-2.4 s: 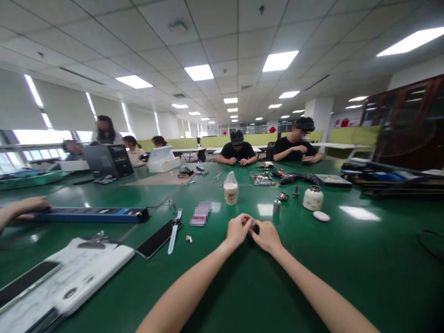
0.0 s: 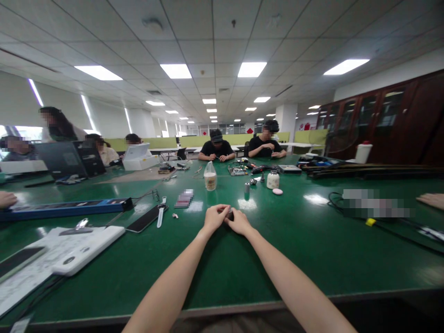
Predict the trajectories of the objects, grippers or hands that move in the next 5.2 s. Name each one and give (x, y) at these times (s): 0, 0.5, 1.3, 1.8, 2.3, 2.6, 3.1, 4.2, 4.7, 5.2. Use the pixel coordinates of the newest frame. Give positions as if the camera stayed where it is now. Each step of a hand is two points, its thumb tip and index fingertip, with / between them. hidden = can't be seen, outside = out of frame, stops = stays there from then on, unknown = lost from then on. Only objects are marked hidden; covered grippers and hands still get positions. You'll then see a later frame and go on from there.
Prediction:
left hand: (229, 208)/(230, 208) (211, 210)/(210, 210) (219, 204)/(220, 204) (227, 207)/(228, 207) (227, 206)/(228, 207) (228, 207)/(229, 208) (228, 205)/(227, 205) (212, 214)/(208, 212) (226, 207)/(228, 207) (227, 210)/(229, 209)

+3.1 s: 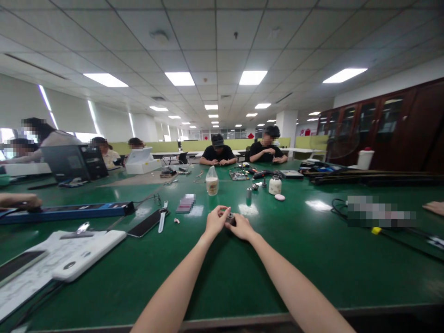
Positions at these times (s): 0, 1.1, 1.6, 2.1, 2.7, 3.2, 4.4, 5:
left hand: (230, 210)/(229, 209) (214, 218)/(210, 217) (229, 211)/(230, 212) (230, 214)/(231, 214) (232, 214)/(230, 208) (227, 209)/(227, 206) (231, 212)/(235, 209) (230, 212)/(233, 210)

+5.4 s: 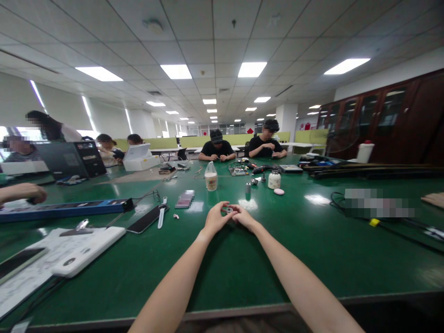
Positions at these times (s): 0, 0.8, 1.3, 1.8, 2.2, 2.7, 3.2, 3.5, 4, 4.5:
left hand: (234, 213)/(230, 204) (234, 222)/(228, 218) stops
right hand: (231, 217)/(227, 208) (228, 205)/(227, 205) (241, 212)/(242, 210) (235, 204)/(234, 203) (228, 207)/(226, 208) (229, 207)/(230, 208) (239, 207)/(239, 207) (243, 210)/(244, 211) (230, 206)/(228, 207) (232, 202)/(233, 211)

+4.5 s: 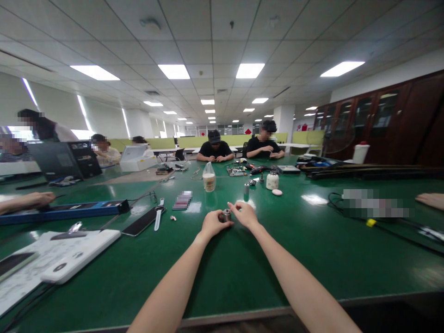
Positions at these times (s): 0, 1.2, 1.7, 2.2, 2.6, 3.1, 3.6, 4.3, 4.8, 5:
right hand: (230, 203)/(231, 212) (241, 208)/(240, 207) (228, 208)/(225, 208) (229, 204)/(228, 211) (226, 209)/(225, 210) (242, 212)/(243, 211) (239, 210)/(238, 205) (228, 205)/(226, 203) stops

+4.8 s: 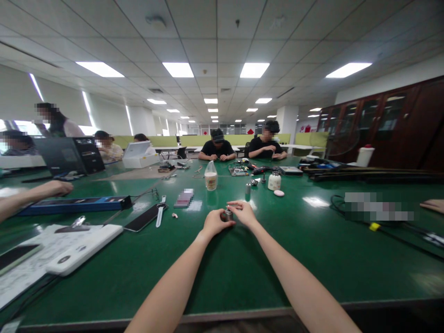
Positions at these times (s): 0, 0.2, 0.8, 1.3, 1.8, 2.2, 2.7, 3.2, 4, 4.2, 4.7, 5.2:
right hand: (228, 207)/(227, 204) (229, 205)/(227, 201) (229, 205)/(229, 199) (244, 211)/(243, 208) (242, 206)/(240, 203) (229, 207)/(224, 204) (229, 208)/(225, 206) (228, 209)/(229, 201) (242, 211)/(242, 207) (242, 211)/(241, 206) (229, 207)/(226, 204) (233, 201)/(233, 199)

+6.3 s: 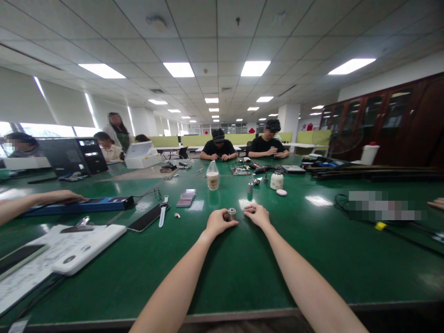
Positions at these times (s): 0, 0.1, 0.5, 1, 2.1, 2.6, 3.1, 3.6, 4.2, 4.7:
right hand: (245, 212)/(245, 209) (244, 209)/(244, 207) (232, 207)/(229, 206) (232, 207)/(231, 205) (244, 213)/(244, 208) (236, 204)/(235, 202) (233, 203)/(234, 201) (232, 205)/(233, 200) (246, 214)/(246, 209) (233, 204)/(233, 201)

